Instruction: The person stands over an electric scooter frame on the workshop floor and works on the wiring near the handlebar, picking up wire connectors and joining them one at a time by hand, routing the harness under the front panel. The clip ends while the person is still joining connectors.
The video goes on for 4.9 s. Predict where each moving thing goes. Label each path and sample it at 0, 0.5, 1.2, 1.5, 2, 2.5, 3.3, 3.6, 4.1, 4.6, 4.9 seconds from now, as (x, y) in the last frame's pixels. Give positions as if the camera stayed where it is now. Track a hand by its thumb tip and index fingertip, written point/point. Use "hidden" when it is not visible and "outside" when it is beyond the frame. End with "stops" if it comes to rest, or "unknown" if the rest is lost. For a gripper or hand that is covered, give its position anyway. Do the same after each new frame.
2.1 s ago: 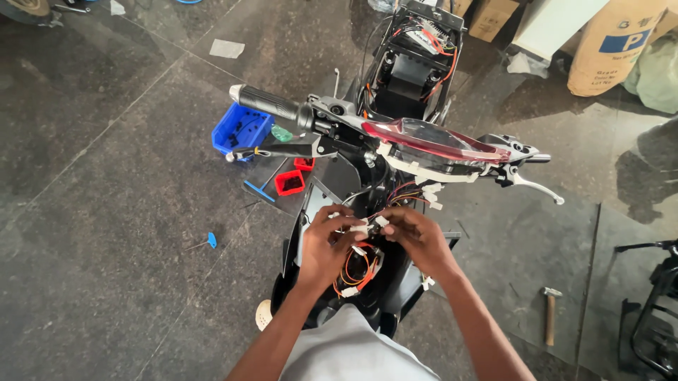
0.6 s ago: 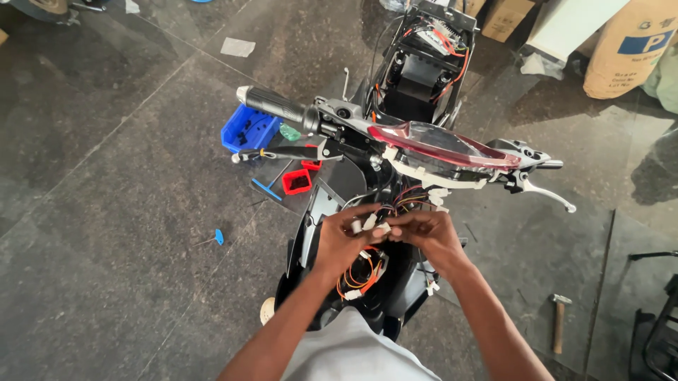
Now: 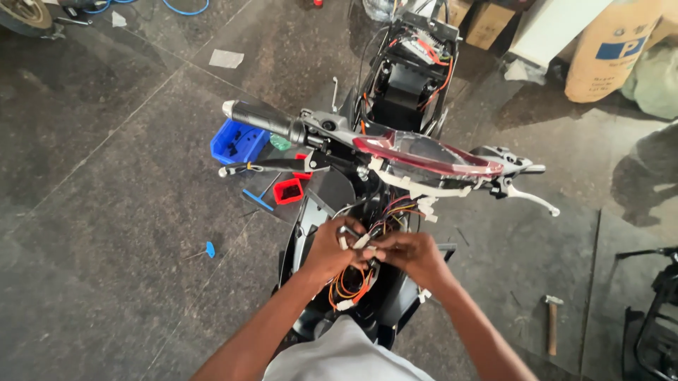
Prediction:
black cable with white connectors: (355, 241) (350, 253) (342, 243) (342, 240) (342, 235) (345, 234) (348, 236) (348, 235) (355, 236) stops
left hand: (372, 251)/(363, 232) (358, 262)/(358, 242) (343, 246)/(335, 236) (344, 246)/(333, 223) (335, 238)/(335, 227) (339, 237)/(338, 226) (346, 240)/(345, 227) (346, 241)/(345, 228) (359, 244)/(353, 229) (354, 239)/(353, 226) (355, 241)/(357, 229)
right hand: (376, 257)/(378, 245) (421, 216)/(436, 195) (425, 218)/(429, 208) (425, 208)/(433, 202) (435, 212)/(439, 207) (418, 217)/(428, 208) (424, 212)/(423, 202) (431, 217)/(436, 202) (377, 230)/(381, 223) (369, 227)/(358, 220) (366, 228)/(355, 221)

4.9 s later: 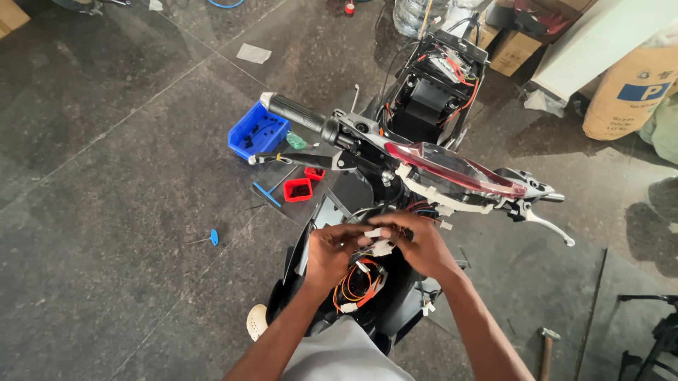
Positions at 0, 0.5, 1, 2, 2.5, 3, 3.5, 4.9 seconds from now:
black cable with white connectors: (369, 236) (373, 239) (379, 236) (365, 245) (390, 250) (385, 263) (381, 255) (389, 258)
left hand: (367, 240)/(370, 229) (376, 243)/(376, 231) (376, 232)/(378, 233) (354, 251)/(377, 224) (390, 247)/(408, 241) (389, 266)/(406, 255) (384, 250)/(404, 220) (405, 214)/(410, 194)
right hand: (381, 229)/(370, 220) (386, 238)/(386, 232) (387, 233)/(392, 228) (409, 241)/(434, 224) (418, 263)/(431, 242) (416, 211)/(450, 196) (421, 216)/(433, 205) (435, 228)/(447, 207)

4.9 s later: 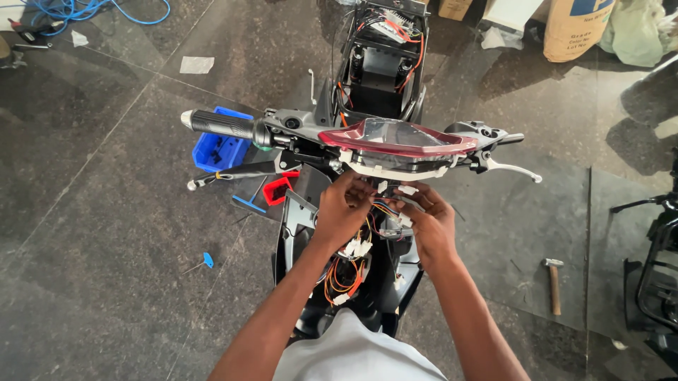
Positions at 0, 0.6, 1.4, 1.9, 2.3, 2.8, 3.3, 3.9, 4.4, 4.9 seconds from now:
multicolored wire harness with white connectors: (386, 202) (387, 201) (394, 211) (386, 203) (384, 199) (387, 209) (386, 213) (377, 213) (377, 214) (369, 217)
black cable with white connectors: hidden hidden hidden (572, 243) (441, 196) (431, 204) (418, 205) (407, 205) (402, 216) (391, 219)
left hand: (368, 200)/(368, 179) (383, 209)/(380, 186) (392, 200)/(397, 198) (383, 200)/(383, 202) (386, 199)/(384, 213) (388, 206)/(393, 204) (388, 212)/(395, 200) (381, 203)/(390, 205) (385, 207)/(384, 204) (384, 214)/(385, 210)
right hand: (400, 207)/(407, 182) (401, 206)/(413, 181) (387, 269)/(392, 253) (495, 224)/(500, 221) (457, 217)/(445, 208) (424, 213)/(425, 199) (418, 206)/(421, 198) (405, 207)/(411, 200) (396, 223)/(404, 214) (391, 225)/(397, 207)

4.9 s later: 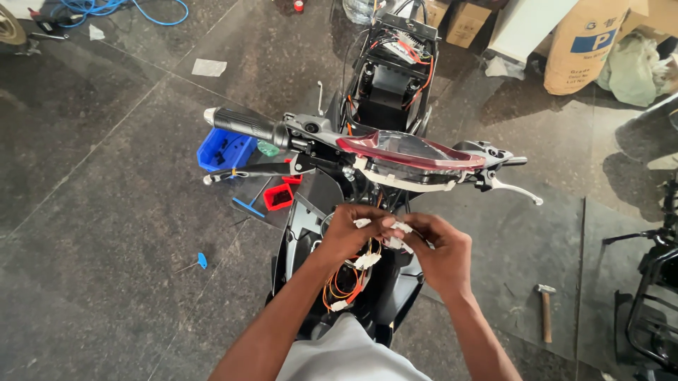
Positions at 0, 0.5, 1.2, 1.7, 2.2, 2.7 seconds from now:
multicolored wire harness with white connectors: (378, 225) (376, 228) (391, 219) (388, 227) (389, 231) (387, 233)
black cable with white connectors: (403, 228) (404, 234) (422, 218) (406, 230) (403, 235) (398, 240)
left hand: (393, 224)/(394, 220) (386, 226)/(387, 225) (393, 217)/(396, 209) (398, 235)/(395, 221) (398, 238)/(396, 229) (391, 249)/(390, 235)
right hand: (400, 234)/(407, 217) (392, 235)/(399, 230) (422, 223)/(423, 219) (418, 235)/(406, 233) (413, 234)/(413, 245) (407, 236)/(406, 240)

